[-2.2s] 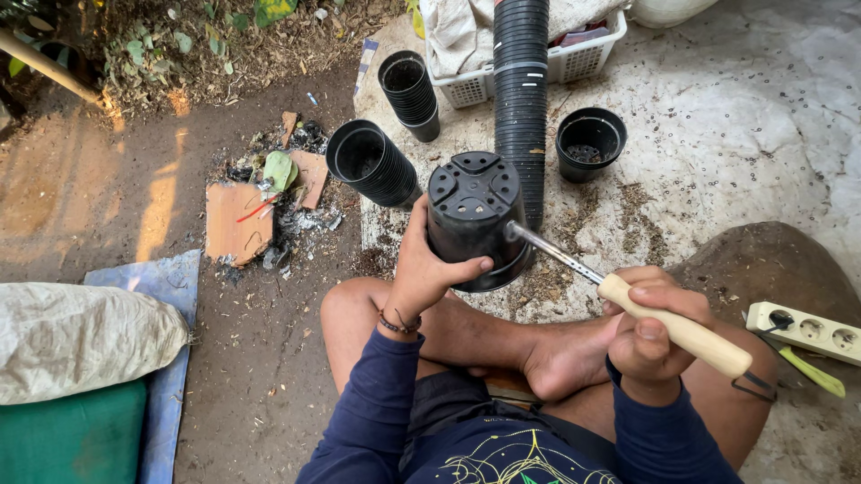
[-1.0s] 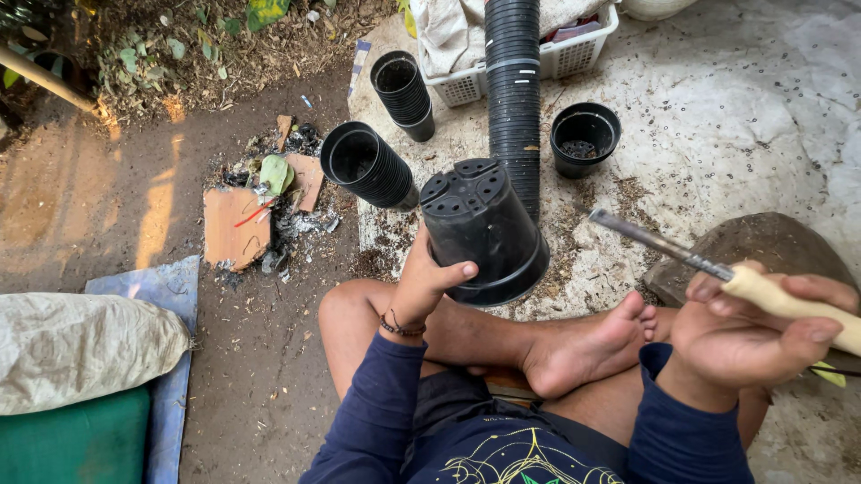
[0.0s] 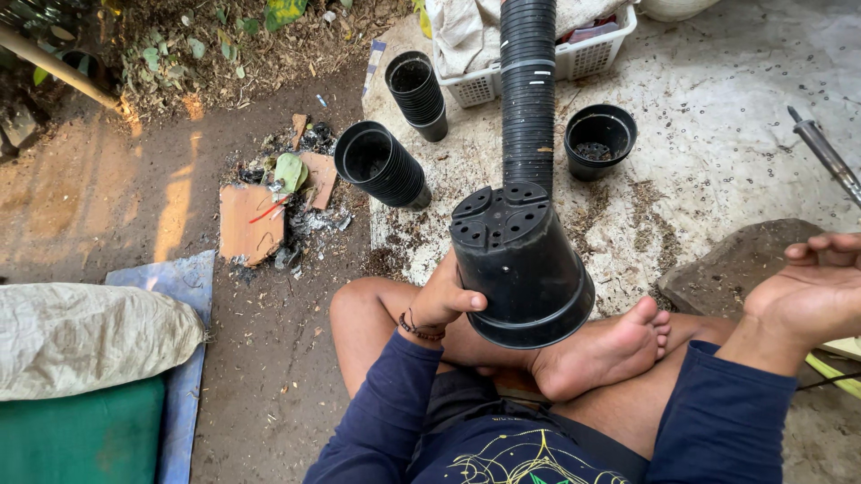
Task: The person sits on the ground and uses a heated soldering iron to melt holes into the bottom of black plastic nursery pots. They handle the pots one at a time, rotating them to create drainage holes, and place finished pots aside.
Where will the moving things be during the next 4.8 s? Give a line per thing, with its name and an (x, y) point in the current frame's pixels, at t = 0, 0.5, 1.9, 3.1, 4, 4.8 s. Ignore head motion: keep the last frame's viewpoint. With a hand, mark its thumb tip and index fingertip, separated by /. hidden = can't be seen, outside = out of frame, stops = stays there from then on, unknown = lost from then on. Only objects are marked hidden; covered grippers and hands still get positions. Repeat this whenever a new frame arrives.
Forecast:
soldering iron with wooden handle: (831, 161) (808, 223) (789, 252) (803, 280) (782, 266) (627, 227)
black plastic nursery pot: (521, 265) (532, 270) (546, 259) (668, 193) stops
black plastic nursery pot: (599, 140) (599, 140) (599, 140) (601, 169) (599, 164) (611, 221)
left hand: (482, 300)/(498, 224) (515, 323)/(502, 222) (515, 255)/(537, 262) (569, 200)/(567, 200) (577, 202)/(582, 195) (592, 248)/(584, 249)
right hand: outside/(837, 261) (846, 250)/(833, 224) (818, 268)/(807, 250) (832, 315)/(824, 292) (797, 288)/(793, 272) (594, 231)/(614, 216)

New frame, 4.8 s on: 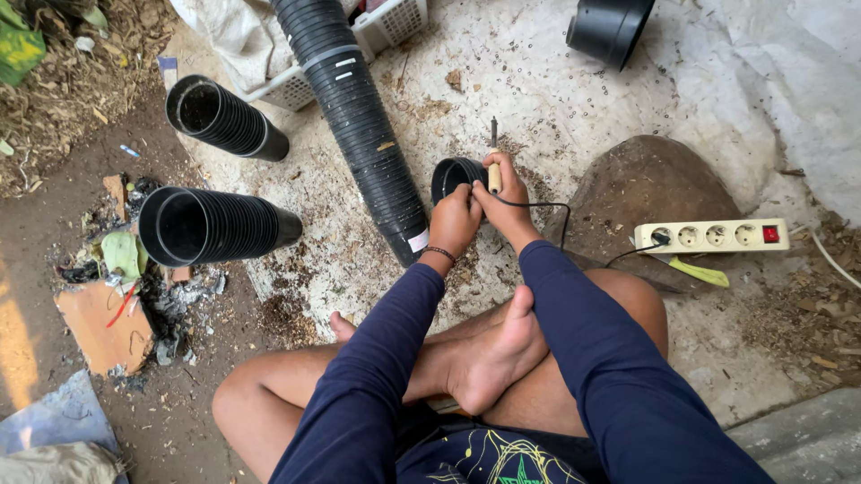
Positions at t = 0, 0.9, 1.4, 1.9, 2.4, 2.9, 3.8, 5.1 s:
soldering iron with wooden handle: (494, 167) (522, 147) (651, 165) (636, 177) (641, 167) stops
black plastic nursery pot: (608, 28) (608, 28) (608, 28) (608, 28) (608, 28) (608, 28) (542, 92) hidden
black plastic nursery pot: (457, 181) (473, 186) (486, 191) (486, 193) (491, 191) (492, 193) (493, 221) (485, 197)
left hand: (478, 193)/(471, 197) (479, 202)/(474, 197) (480, 208)/(474, 198) (474, 213)/(468, 204) (480, 209)/(475, 199) (485, 214)/(476, 201) (493, 263)/(497, 255) (494, 211)/(458, 181)
right hand: (471, 177)/(484, 154) (500, 151)/(510, 145) (630, 206)/(636, 169) (611, 218)/(620, 167) (599, 227)/(627, 201) (597, 183)/(604, 186) (535, 82)/(536, 87) (492, 218)/(503, 217)

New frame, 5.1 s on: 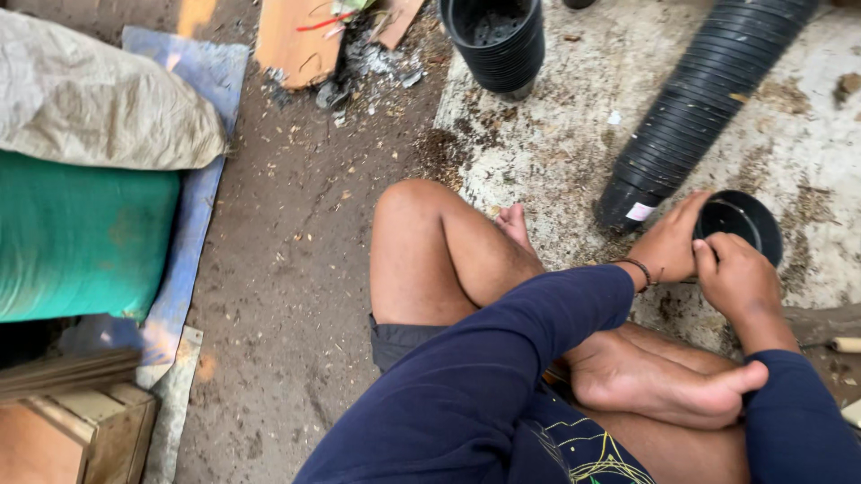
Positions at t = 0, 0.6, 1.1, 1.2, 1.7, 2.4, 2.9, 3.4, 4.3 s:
black plastic nursery pot: (739, 229) (770, 208) outside outside (842, 180) (839, 183) outside (659, 103) (598, 173)
left hand: (709, 242)/(709, 183) (716, 276)/(690, 192) (685, 285)/(664, 194) (679, 286)/(660, 196) (671, 296)/(652, 203) (674, 294)/(658, 201) (703, 242)/(693, 185) (675, 194)/(714, 146) (522, 57)/(592, 59)
right hand: (699, 245)/(706, 253) (801, 215)/(788, 229) outside outside outside/(845, 185) outside outside (733, 120)/(702, 110) (669, 134)/(640, 156)

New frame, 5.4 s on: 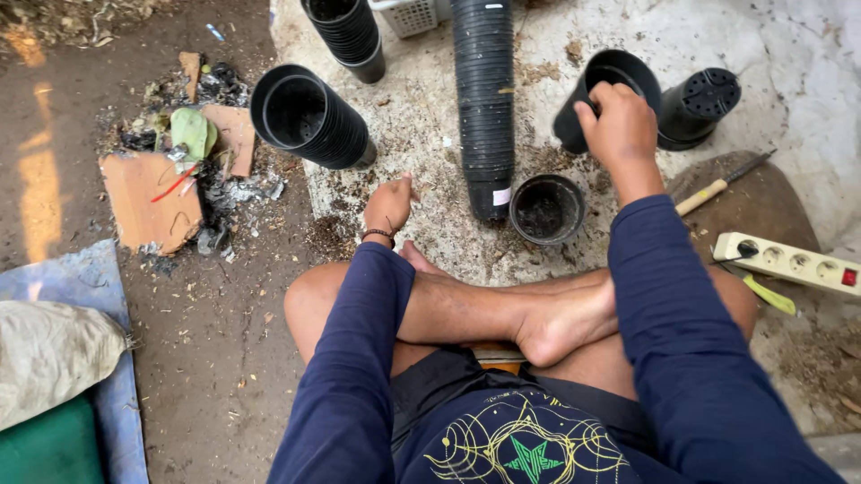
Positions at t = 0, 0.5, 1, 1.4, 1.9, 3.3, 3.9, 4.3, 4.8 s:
black plastic nursery pot: (607, 101) (621, 184) stops
black plastic nursery pot: (546, 208) (541, 209) (531, 192) (380, 201) (409, 212) (386, 216) (419, 216) (410, 192) (401, 205)
scuffed black plastic nursery pot: hidden hidden hidden hidden hidden hidden (385, 223) (354, 217) (316, 239)
left hand: (414, 171)/(422, 195) (451, 182)/(445, 195) (460, 201)/(443, 180) (347, 173)/(308, 150) (322, 143)/(310, 124) (402, 235)/(384, 166) (403, 254)/(389, 185) (365, 246)/(337, 187) (338, 246)/(277, 212)
right hand: (578, 103)/(593, 101) (539, 220)/(565, 206) (548, 188)/(563, 182) (409, 210)/(415, 208) (417, 244)/(423, 242) (404, 204)/(402, 207) (443, 188)/(440, 195) (450, 167)/(431, 172) (434, 173)/(416, 182)

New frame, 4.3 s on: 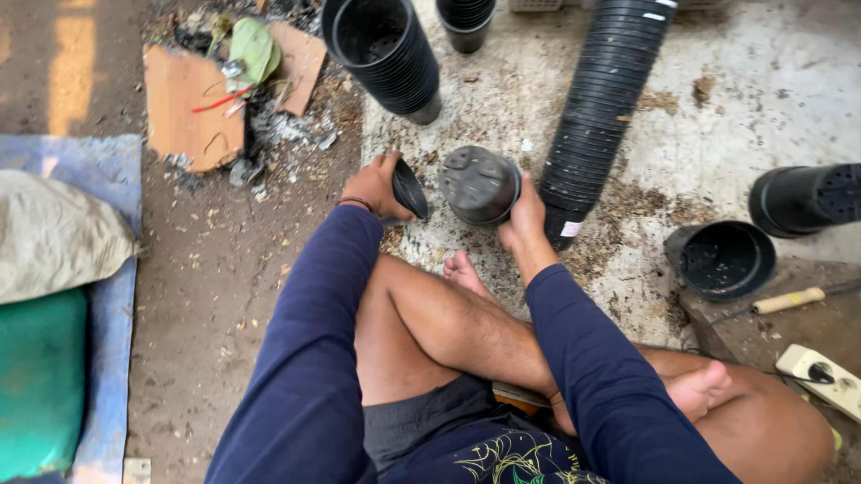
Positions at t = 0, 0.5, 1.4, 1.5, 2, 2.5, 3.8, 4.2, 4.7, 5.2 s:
black plastic nursery pot: (480, 186) (463, 193) (485, 181) (471, 205) (574, 99) (733, 105) (706, 122) stops
scuffed black plastic nursery pot: (408, 190) (360, 200) (368, 182) (375, 167) (385, 142) (399, 148) (417, 204) (419, 210) (455, 191) (469, 191)
black plastic nursery pot: hidden hidden hidden hidden hidden hidden (400, 210) (401, 219) (383, 214) (379, 211)
left hand: (411, 224)/(399, 152) (382, 215)/(328, 159) (389, 204)/(330, 133) (391, 200)/(332, 120) (397, 191)/(345, 106) (400, 195)/(363, 110) (411, 243)/(403, 167) (413, 244)/(402, 180) (384, 239)/(360, 188) (386, 221)/(352, 178)
right hand: (528, 170)/(505, 167) (504, 167)/(481, 170) (504, 166)/(481, 169) (514, 163)/(504, 181) (572, 121)/(600, 126) (684, 148)/(698, 144) (435, 178)/(427, 192) (438, 177)/(428, 184) (503, 166)/(489, 163) (519, 165)/(504, 180)

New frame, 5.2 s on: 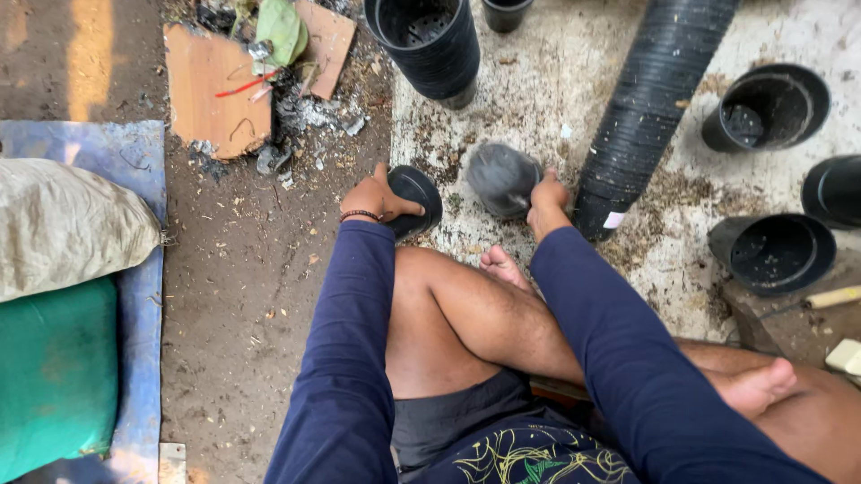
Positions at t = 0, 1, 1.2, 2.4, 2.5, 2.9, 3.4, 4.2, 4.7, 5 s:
scuffed black plastic nursery pot: (504, 180) (542, 168) (625, 210) (602, 261) (602, 261) (602, 261) (602, 261) (602, 271) (635, 233) (634, 212)
black plastic nursery pot: (410, 202) (429, 195) (446, 183) (483, 162) (488, 180) (481, 178) (688, 151) (754, 187) stops
left hand: (419, 212)/(381, 167) (436, 181)/(411, 165) (438, 160)/(428, 165) (388, 137)/(400, 152) (391, 141)/(400, 156) (392, 154)/(397, 160) (433, 170)/(421, 187) (571, 223)/(570, 235) (545, 204)/(557, 205) (566, 215)/(576, 204)
right hand: (557, 153)/(539, 168) (591, 155)/(566, 159) (643, 188)/(652, 197) (520, 138)/(501, 143) (521, 145)/(504, 158) (527, 143)/(502, 162) (697, 138)/(701, 141) (641, 240)/(645, 218) (571, 263)/(597, 238) (602, 253)/(608, 247)

